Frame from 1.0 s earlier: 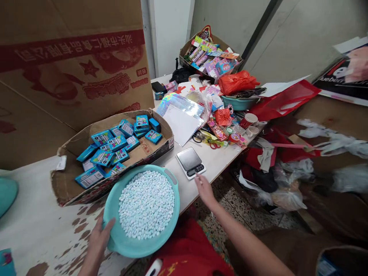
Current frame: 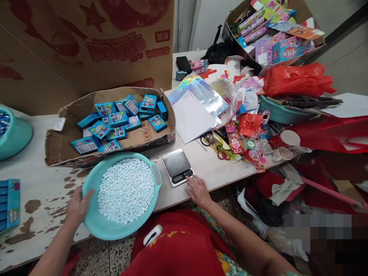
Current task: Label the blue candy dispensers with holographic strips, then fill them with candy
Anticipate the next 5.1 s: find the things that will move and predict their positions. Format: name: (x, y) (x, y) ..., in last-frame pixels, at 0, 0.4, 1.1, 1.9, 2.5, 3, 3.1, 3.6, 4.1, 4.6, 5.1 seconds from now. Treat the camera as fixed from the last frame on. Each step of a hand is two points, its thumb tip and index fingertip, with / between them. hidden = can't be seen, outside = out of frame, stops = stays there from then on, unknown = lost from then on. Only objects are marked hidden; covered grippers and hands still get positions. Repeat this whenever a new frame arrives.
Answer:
blue candy dispenser: (100, 130) (100, 130) (100, 130) (100, 130) (100, 130) (105, 129) (102, 127) (130, 186) (155, 212) (143, 219) (129, 200)
left hand: (93, 188)/(86, 188) (94, 187)/(86, 188) (92, 187)/(85, 186) (92, 188)/(86, 187) (79, 156)/(68, 149) (111, 134)/(96, 127) (109, 131)/(92, 123) (124, 198)/(129, 172) (141, 205)/(154, 200) (135, 189)/(136, 186) (104, 186)/(109, 187)
right hand: (188, 189)/(187, 184) (185, 187)/(185, 181) (187, 187)/(185, 179) (183, 183)/(182, 176) (168, 167)/(167, 157) (194, 170)/(196, 168) (192, 171)/(194, 169) (177, 185)/(180, 173) (151, 227)/(153, 200) (136, 228)/(146, 213) (126, 207)/(130, 198)

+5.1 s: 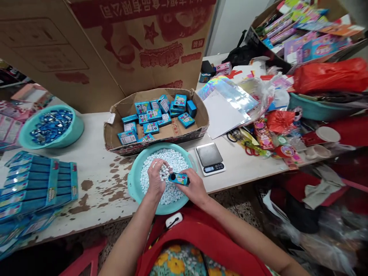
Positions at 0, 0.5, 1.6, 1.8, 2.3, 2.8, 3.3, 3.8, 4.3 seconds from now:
blue candy dispenser: (178, 179) (175, 181) (179, 177) (177, 177) (185, 173) (185, 170) (177, 176) (178, 173) (179, 170)
left hand: (163, 163)/(165, 165) (163, 160)/(163, 164) (165, 158)/(166, 160) (166, 158)/(168, 160) (166, 157)/(166, 157) (172, 170)/(170, 170) (159, 158)/(160, 160) (163, 155)/(166, 161) (165, 153)/(167, 159)
right hand: (177, 184)/(180, 176) (173, 185)/(174, 177) (177, 181)/(177, 172) (175, 181)/(176, 172) (183, 181)/(186, 170) (183, 175)/(186, 167) (174, 183)/(175, 174) (175, 179)/(176, 171) (176, 176)/(178, 167)

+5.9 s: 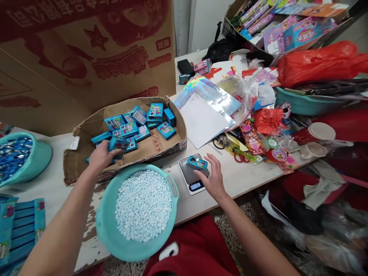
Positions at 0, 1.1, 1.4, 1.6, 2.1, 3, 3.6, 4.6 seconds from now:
blue candy dispenser: (118, 146) (149, 223) (152, 225) (142, 252) (154, 221) (133, 226) (137, 220) (139, 215)
left hand: (122, 151)/(113, 145) (145, 223)/(145, 199) (148, 229)/(148, 208) (142, 236)/(154, 220) (135, 196)/(127, 193) (117, 198)/(119, 201) (118, 195)/(122, 198) (144, 184)/(142, 180)
right hand: (197, 169)/(204, 156) (159, 233)/(159, 205) (154, 239)/(167, 197) (168, 247)/(150, 205) (154, 222)/(161, 204) (138, 223)/(138, 213) (138, 220)/(139, 207) (145, 220)/(149, 202)

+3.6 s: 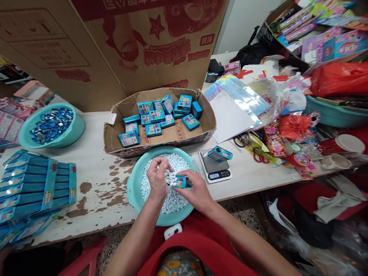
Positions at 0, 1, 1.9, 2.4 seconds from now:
blue candy dispenser: (182, 182) (191, 174) (177, 181) (177, 179)
left hand: (167, 159)/(168, 163) (174, 162)/(171, 158) (158, 164)/(158, 167) (163, 162)/(162, 164)
right hand: (176, 186)/(178, 175) (189, 182)/(193, 169) (173, 188)/(174, 177) (175, 187)/(176, 175)

